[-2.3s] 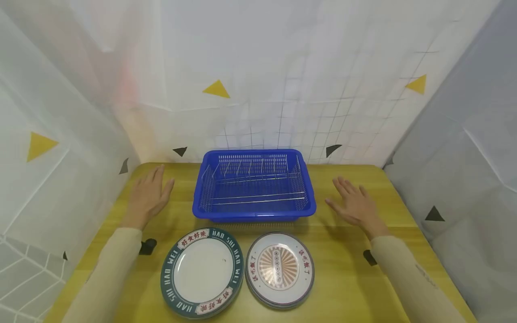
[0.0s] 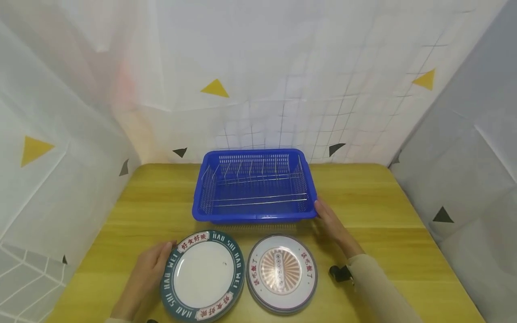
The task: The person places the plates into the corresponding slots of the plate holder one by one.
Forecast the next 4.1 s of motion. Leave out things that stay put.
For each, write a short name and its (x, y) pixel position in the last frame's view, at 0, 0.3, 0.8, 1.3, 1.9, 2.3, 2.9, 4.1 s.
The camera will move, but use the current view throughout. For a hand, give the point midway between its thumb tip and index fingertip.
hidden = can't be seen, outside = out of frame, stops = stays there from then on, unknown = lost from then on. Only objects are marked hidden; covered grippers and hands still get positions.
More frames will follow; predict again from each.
white plate with teal HAO SHI HAO WEI rim: (203, 274) (202, 275) (203, 275) (202, 274) (198, 274) (189, 273) (182, 265) (188, 169)
left hand: (179, 243) (181, 247) (181, 252) (180, 254) (173, 253) (164, 248) (156, 237) (163, 143)

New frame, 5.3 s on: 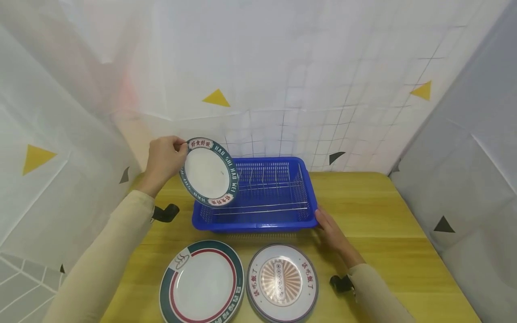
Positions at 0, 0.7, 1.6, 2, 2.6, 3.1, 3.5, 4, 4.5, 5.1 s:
white plate with teal HAO SHI HAO WEI rim: (208, 172) (218, 166) (226, 173) stops
left hand: (191, 145) (206, 138) (218, 151) (223, 153) (226, 151) (215, 152) (213, 160) (209, 175) (192, 204) (180, 238)

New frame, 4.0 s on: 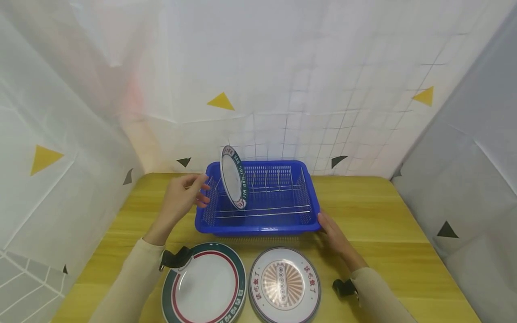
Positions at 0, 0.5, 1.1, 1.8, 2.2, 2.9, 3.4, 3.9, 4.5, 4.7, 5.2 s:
white plate with teal rim and red ring: (204, 286) (204, 286) (204, 286) (204, 287) (203, 286) (189, 279) (183, 274) (185, 248) (209, 174) (211, 161) (216, 153)
left hand: (213, 177) (196, 207) (183, 242) (180, 270) (179, 270) (165, 255) (165, 241) (160, 218) (178, 155) (181, 142) (194, 131)

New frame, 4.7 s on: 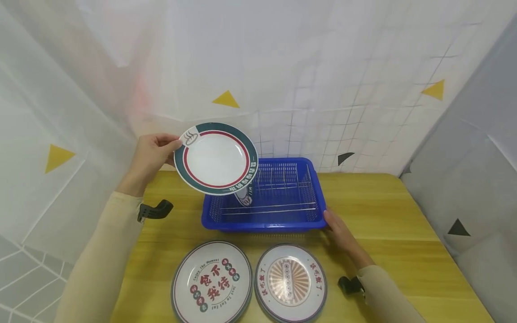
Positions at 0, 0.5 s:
left hand: (187, 141) (199, 129)

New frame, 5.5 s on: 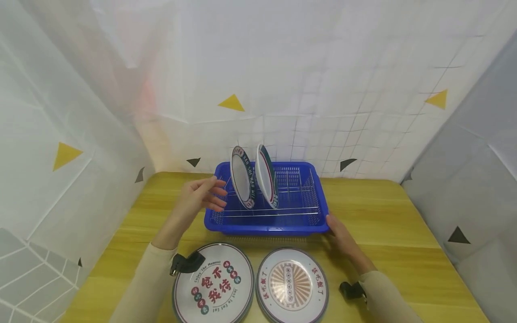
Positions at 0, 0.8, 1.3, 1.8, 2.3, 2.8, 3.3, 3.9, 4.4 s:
white plate with large red Chinese characters: (213, 285) (213, 285) (213, 285) (212, 286) (213, 285) (210, 283) (204, 279) (194, 273) (179, 240)
left hand: (226, 182) (210, 225) (204, 250) (200, 254) (198, 258) (195, 255) (188, 250) (177, 242) (159, 215)

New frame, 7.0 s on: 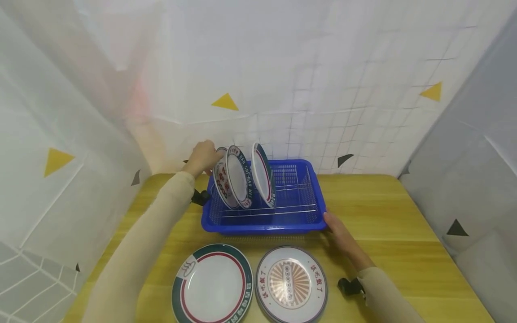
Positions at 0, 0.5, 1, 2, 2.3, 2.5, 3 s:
left hand: (224, 157) (224, 164) (224, 162) (201, 208) (196, 234) (195, 246) (195, 263)

